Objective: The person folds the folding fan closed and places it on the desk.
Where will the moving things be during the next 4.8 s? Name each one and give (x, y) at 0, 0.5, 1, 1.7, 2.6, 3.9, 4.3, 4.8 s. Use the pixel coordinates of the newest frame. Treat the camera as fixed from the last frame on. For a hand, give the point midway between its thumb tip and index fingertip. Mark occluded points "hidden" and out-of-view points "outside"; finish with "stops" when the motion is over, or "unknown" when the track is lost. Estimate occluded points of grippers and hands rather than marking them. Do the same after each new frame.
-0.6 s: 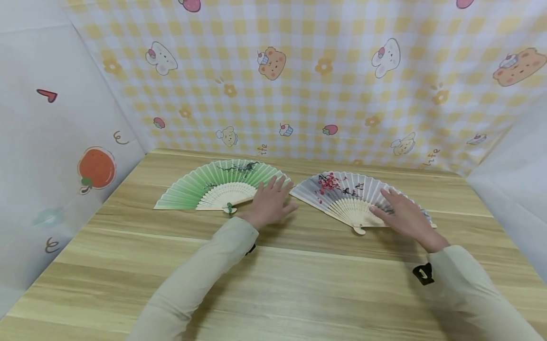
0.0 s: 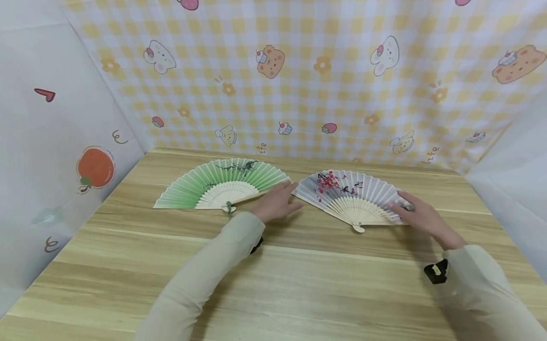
right hand: (394, 197) (407, 199) (416, 200) (425, 203) (423, 210) stops

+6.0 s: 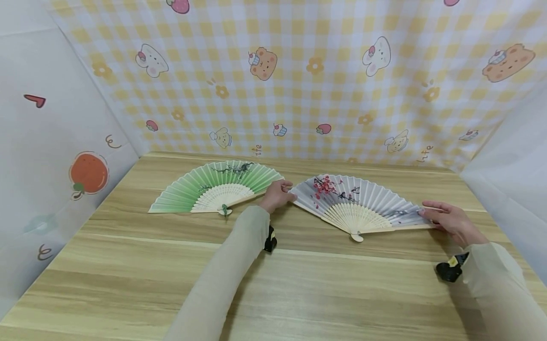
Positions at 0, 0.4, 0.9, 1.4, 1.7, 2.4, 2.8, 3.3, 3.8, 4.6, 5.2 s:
grey-white folding fan with red blossoms: (356, 204) (356, 204) (355, 204) (354, 203) (353, 202) (352, 199) (349, 198) (350, 196) (349, 189) (334, 190) (321, 191)
left hand: (292, 191) (291, 191) (292, 193) (292, 193) (290, 193) (287, 191) (285, 191) (282, 192) (277, 184) (260, 186) (247, 189)

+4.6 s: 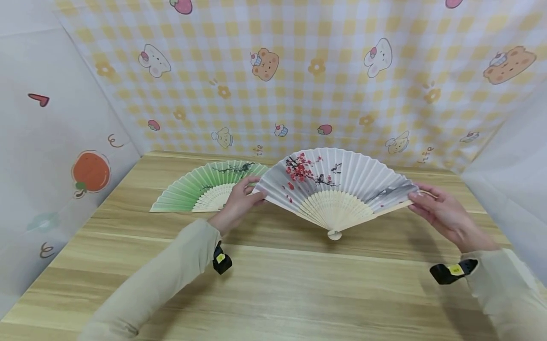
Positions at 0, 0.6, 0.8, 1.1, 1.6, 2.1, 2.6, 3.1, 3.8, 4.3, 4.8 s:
grey-white folding fan with red blossoms: (335, 190) (322, 191) (318, 192) (314, 190) (310, 188) (307, 187) (307, 189) (307, 197) (306, 210) (306, 217) (305, 220)
left hand: (261, 186) (248, 189) (244, 190) (237, 190) (230, 191) (227, 190) (228, 188) (233, 188) (245, 190) (251, 191) (258, 187)
right hand: (411, 192) (396, 194) (392, 194) (387, 193) (384, 190) (384, 188) (382, 183) (374, 183) (363, 184) (357, 186) (352, 186)

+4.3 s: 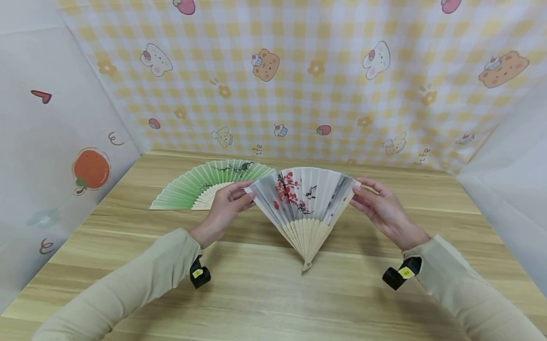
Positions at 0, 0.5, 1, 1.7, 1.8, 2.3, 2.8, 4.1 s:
grey-white folding fan with red blossoms: (305, 215) (304, 218) (303, 221) (301, 224) (300, 225) (299, 228) (297, 229) (295, 232)
left hand: (251, 189) (257, 185) (263, 185) (270, 184) (271, 184) (274, 183) (276, 182) (284, 184)
right hand: (355, 185) (350, 185) (342, 186) (332, 185) (330, 186) (325, 186) (320, 186) (313, 188)

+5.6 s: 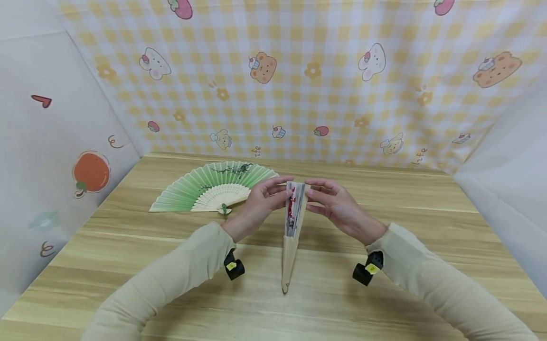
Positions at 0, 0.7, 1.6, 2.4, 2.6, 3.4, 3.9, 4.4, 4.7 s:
grey-white folding fan with red blossoms: (291, 233) (293, 234) (290, 235) (310, 226) (314, 224) (319, 219) (319, 220) (318, 223) (318, 224)
left hand: (289, 185) (292, 188) (292, 188) (308, 178) (313, 176) (316, 178) (314, 182) (311, 189) (310, 192)
right hand: (304, 187) (304, 186) (301, 189) (318, 178) (322, 177) (323, 178) (322, 182) (319, 188) (319, 190)

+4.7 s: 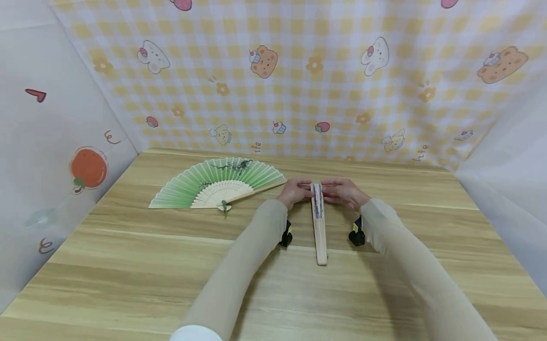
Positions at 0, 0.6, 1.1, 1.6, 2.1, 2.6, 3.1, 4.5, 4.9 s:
left hand: (311, 189) (307, 189) (306, 189) (303, 185) (290, 183) (260, 186) (223, 177) (156, 180) (150, 185)
right hand: (320, 187) (319, 188) (319, 188) (319, 185) (314, 183) (303, 179) (292, 175) (275, 170) (275, 172)

